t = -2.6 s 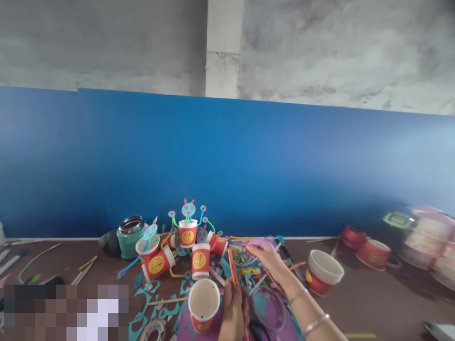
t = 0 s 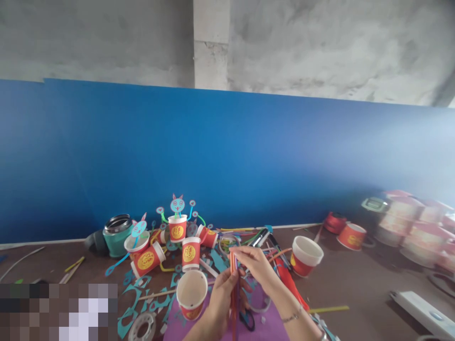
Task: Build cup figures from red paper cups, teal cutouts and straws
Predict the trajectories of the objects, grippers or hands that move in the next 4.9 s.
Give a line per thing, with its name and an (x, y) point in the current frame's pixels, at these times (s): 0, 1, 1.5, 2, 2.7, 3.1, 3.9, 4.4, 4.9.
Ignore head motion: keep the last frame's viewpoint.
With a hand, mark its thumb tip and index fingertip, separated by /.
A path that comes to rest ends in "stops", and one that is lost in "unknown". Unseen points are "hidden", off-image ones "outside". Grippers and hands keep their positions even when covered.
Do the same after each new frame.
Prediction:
bunch of orange and purple straws: (234, 287) (129, 324) (135, 310) (171, 329) (173, 334) (172, 332) (177, 332) (185, 324) (187, 319)
small roll of clear tape: (143, 328) hidden hidden hidden (211, 307) (209, 301) stops
left hand: (240, 268)/(243, 274) (158, 284)/(156, 301) (155, 266)/(156, 282) (192, 293)/(192, 305) (207, 311)/(206, 299) (198, 303)/(201, 295) (209, 304)/(210, 301) (205, 297)/(211, 295) (202, 296)/(205, 303)
right hand: (232, 251)/(227, 249) (183, 318)/(173, 326) unknown

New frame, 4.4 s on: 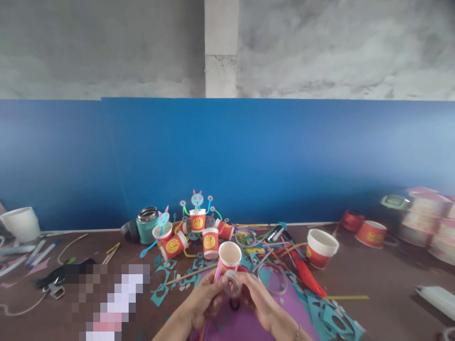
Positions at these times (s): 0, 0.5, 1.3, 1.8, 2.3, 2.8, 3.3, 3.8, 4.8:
left hand: (228, 274)/(232, 278) (226, 273)/(227, 283) (230, 282)/(232, 280) (232, 283)/(233, 283) (229, 279)/(230, 282) (227, 277)/(229, 279) (226, 275)/(228, 281) (230, 280)/(231, 281) (230, 279)/(232, 283)
right hand: (234, 276)/(232, 282) (233, 278)/(232, 284) (235, 282)/(235, 286) (238, 290)/(233, 293) (234, 281)/(231, 287) (237, 284)/(233, 286) (235, 282)/(233, 288) (237, 283)/(232, 282) (235, 276)/(232, 285)

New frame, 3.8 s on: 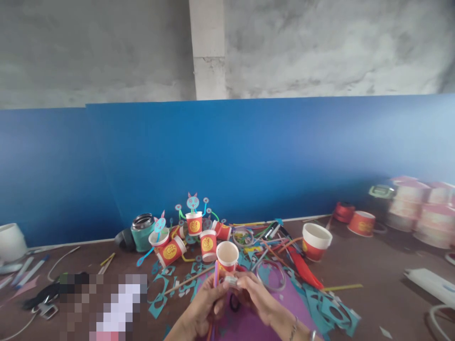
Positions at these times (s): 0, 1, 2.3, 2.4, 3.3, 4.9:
right hand: (236, 283)/(232, 282) (235, 277)/(232, 286) (238, 265)/(231, 284) stops

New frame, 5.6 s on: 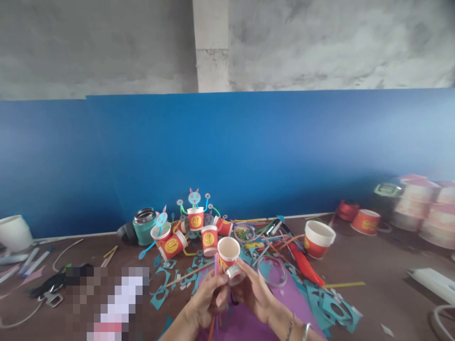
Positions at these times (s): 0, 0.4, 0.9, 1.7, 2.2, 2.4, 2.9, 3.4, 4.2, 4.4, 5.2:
left hand: (230, 275)/(230, 281) (231, 278)/(231, 279) (232, 277)/(233, 279) (231, 278)/(232, 279) (225, 276)/(226, 279) (226, 277)/(228, 278) (222, 271)/(229, 276) (220, 266)/(227, 273) (224, 269)/(226, 275) (220, 265)/(225, 274) (223, 268)/(227, 271)

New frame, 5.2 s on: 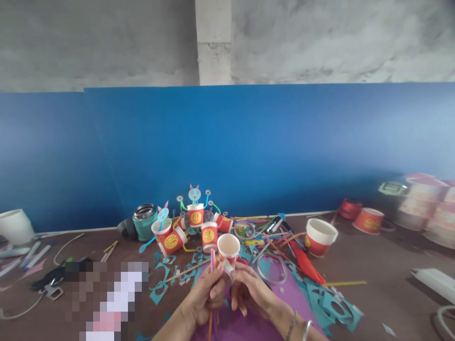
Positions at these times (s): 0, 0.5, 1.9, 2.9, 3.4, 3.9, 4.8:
right hand: (230, 272)/(219, 272) (230, 274)/(219, 273) (229, 274)/(220, 274) (230, 277)/(222, 274) (230, 279)/(224, 278) (228, 269)/(219, 269) (230, 264)/(226, 279)

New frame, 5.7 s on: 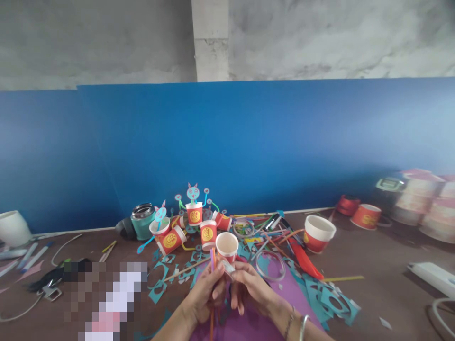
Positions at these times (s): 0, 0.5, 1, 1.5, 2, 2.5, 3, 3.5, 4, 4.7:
left hand: (224, 264)/(226, 273) (224, 264)/(225, 273) (225, 265)/(225, 272) (224, 263)/(224, 272) (226, 261)/(229, 263) (223, 263)/(227, 266) (231, 273)/(230, 271) (226, 267)/(230, 266) (223, 264)/(225, 268) (222, 264)/(225, 277)
right hand: (229, 272)/(224, 278) (228, 272)/(223, 277) (229, 274)/(226, 279) (230, 276)/(220, 274) (228, 265)/(227, 277) (229, 264)/(216, 265) (228, 268)/(217, 276) (229, 269)/(222, 281) (229, 270)/(220, 278) (229, 269)/(226, 281)

